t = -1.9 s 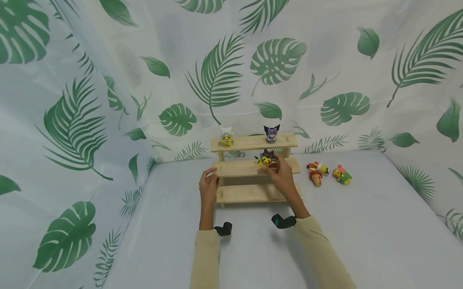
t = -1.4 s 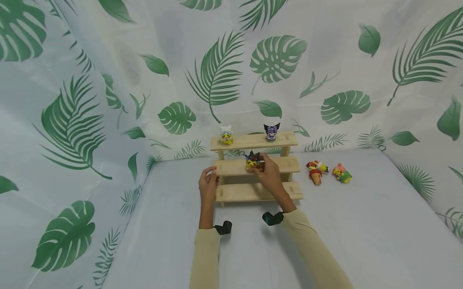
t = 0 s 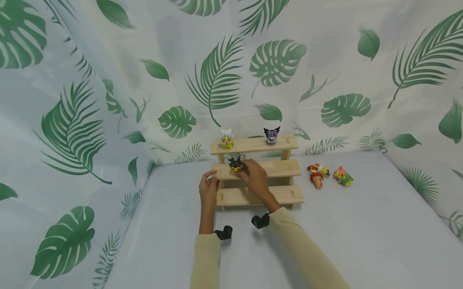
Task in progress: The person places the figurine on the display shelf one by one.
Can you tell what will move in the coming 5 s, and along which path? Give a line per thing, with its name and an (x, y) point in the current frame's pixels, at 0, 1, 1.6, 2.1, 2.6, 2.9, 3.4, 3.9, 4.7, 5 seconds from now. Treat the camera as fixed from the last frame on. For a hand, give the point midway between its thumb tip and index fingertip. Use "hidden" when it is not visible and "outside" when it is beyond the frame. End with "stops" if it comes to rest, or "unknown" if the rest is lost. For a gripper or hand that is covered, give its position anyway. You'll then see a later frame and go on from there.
right hand: (245, 167) (239, 165) (239, 165) (240, 165) (260, 164) (290, 162) (333, 176) (331, 176) (321, 177) (322, 177)

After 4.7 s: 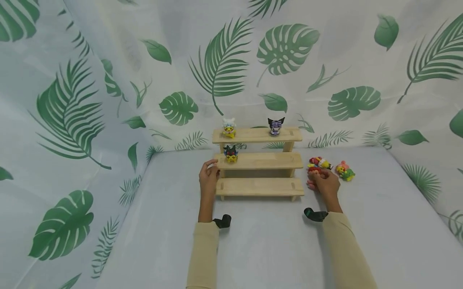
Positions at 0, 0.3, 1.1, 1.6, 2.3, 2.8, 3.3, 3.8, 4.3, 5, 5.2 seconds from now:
red figurine with yellow-green top: (314, 172) (315, 171) (326, 174) (328, 170) (324, 166) (323, 159) (312, 156) (294, 153) (280, 153) stops
right hand: (323, 171) (324, 171) (326, 172) (328, 169) (328, 166) (327, 158) (316, 156) (300, 155) (285, 154) stops

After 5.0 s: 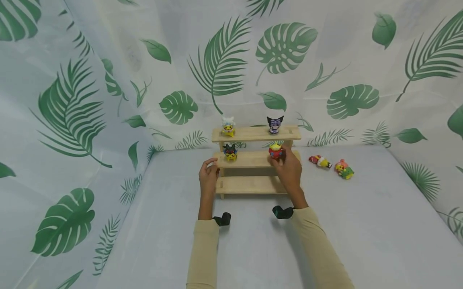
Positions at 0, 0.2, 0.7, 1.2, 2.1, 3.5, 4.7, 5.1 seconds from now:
right hand: (282, 151) (282, 152) (282, 152) (282, 152) (324, 164) (334, 164) stops

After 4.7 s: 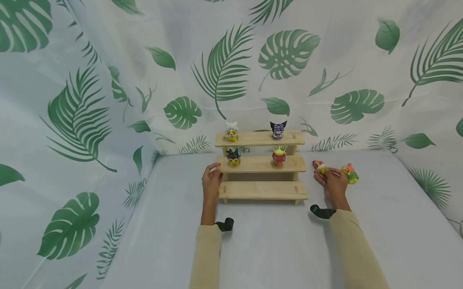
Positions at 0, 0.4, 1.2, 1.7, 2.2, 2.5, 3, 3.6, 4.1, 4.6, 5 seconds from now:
yellow and white figurine with pink bear hat: (320, 168) (322, 168) (329, 171) (329, 174) (329, 178) (318, 177) (297, 180) (262, 181) (247, 184) (237, 183) (235, 183)
right hand: (334, 168) (336, 169) (335, 172) (335, 175) (331, 180) (322, 179) (300, 183) (268, 185) (254, 187) (245, 185) (243, 184)

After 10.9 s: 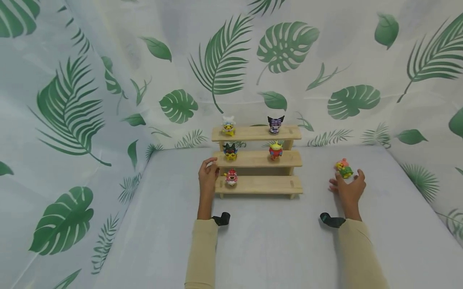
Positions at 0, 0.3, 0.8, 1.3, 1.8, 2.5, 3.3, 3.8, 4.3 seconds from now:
yellow and green figurine with pink hat: (344, 169) (344, 168) (343, 168) (350, 171) (333, 171) (317, 175) (294, 177) (284, 178) (280, 178)
right hand: (356, 171) (351, 167) (351, 169) (357, 172) (336, 173) (319, 178) (296, 176) (287, 177) (284, 178)

